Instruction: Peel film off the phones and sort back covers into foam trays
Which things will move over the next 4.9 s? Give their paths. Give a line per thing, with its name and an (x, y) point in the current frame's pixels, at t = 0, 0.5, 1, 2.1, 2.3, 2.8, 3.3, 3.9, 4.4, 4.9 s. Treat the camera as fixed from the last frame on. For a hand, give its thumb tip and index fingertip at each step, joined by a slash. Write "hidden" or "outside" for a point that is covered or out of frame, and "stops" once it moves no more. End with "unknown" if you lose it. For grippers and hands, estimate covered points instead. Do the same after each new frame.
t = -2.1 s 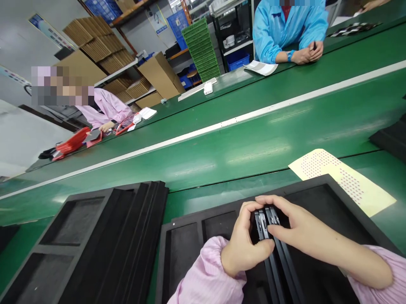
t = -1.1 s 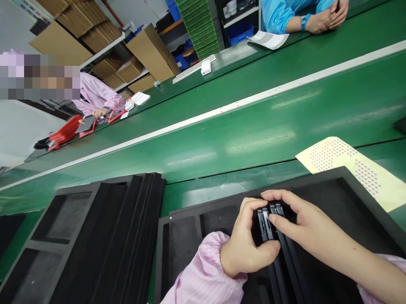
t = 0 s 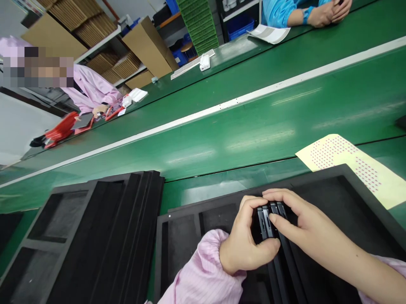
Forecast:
left hand: (273, 244)/(270, 204) (273, 242)/(268, 205) (274, 242)/(268, 204) (278, 247)/(269, 204) (277, 246)/(270, 205) (274, 244)/(270, 205) (277, 242)/(273, 204) (276, 245)/(273, 203) (279, 250)/(272, 203) (278, 246)/(272, 203)
right hand: (276, 212)/(262, 201) (278, 223)/(261, 200) (283, 218)/(259, 196) (280, 218)/(263, 201) (282, 220)/(263, 202) (279, 218)/(265, 201) (278, 218)/(264, 201) (281, 226)/(264, 201) (282, 228)/(262, 198) (281, 209)/(268, 201)

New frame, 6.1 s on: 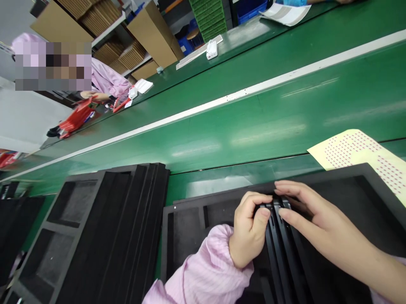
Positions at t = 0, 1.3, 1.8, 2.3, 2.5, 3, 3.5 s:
stack of black phones: (282, 245) (309, 296) hidden hidden hidden hidden hidden
left hand: (266, 204)/(273, 202) (294, 221)/(289, 204) outside outside outside outside outside
right hand: (281, 204)/(274, 193) outside unknown

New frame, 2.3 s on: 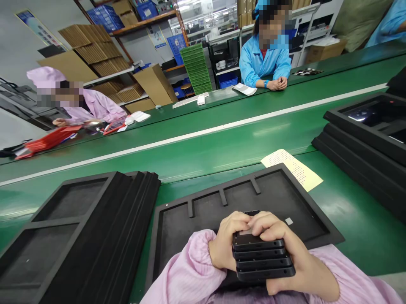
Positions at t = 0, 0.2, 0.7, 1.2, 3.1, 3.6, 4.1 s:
stack of black phones: (261, 251) (263, 255) (264, 258) (264, 260) hidden (261, 248) (262, 244)
left hand: (255, 263)/(251, 233) (252, 257)/(253, 234) (258, 271)/(254, 236) (257, 274)/(253, 240) unknown
right hand: (273, 297)/(261, 242) outside/(264, 246) outside/(265, 249) outside/(264, 251) (296, 167)/(297, 168) (298, 165)/(301, 169) (298, 165)/(301, 169)

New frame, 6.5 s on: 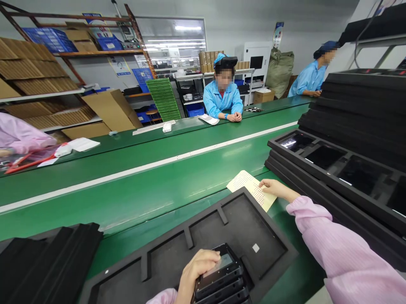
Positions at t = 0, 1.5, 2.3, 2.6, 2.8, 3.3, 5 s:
stack of black phones: (221, 277) (221, 293) (223, 297) (221, 296) (222, 296) (223, 295) outside
left hand: (208, 283)/(215, 270) outside/(215, 274) outside/(215, 275) outside/(215, 274) outside/(214, 276) outside/(213, 277) outside/(222, 282)
right hand: (256, 189)/(258, 188) (227, 277)/(232, 283) (227, 284)/(223, 296) (222, 277)/(227, 291) (221, 275)/(226, 294) (227, 278)/(217, 271) outside/(250, 303)

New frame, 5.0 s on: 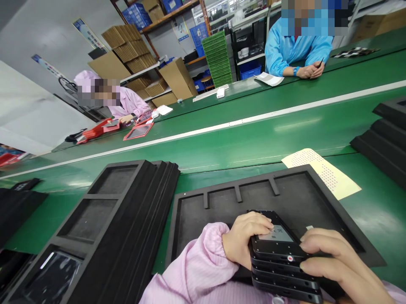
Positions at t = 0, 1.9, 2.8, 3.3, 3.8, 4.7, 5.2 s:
stack of black phones: (282, 266) hidden hidden hidden (257, 267) (288, 268) (288, 277)
single black phone: (277, 238) outside outside outside hidden hidden hidden
left hand: (270, 261)/(272, 237) outside unknown

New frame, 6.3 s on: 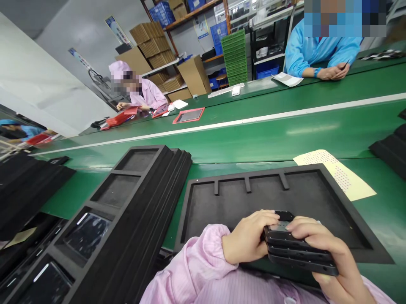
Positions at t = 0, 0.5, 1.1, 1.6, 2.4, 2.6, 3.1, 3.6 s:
stack of black phones: (296, 245) (296, 245) (291, 238) (290, 231) (293, 238) (293, 238) (293, 237) (292, 234)
left hand: (275, 243)/(281, 227) (277, 243)/(280, 227) (272, 240)/(278, 223) (273, 237)/(277, 216) (274, 238)/(280, 222) (273, 238)/(279, 222) (273, 238)/(278, 222) (277, 243)/(279, 216)
right hand: (319, 270)/(307, 246) (318, 268)/(306, 244) (305, 252)/(298, 235) (307, 244)/(297, 223) (311, 254)/(302, 236) (311, 258)/(302, 235) (311, 255)/(301, 234) (309, 246)/(300, 230)

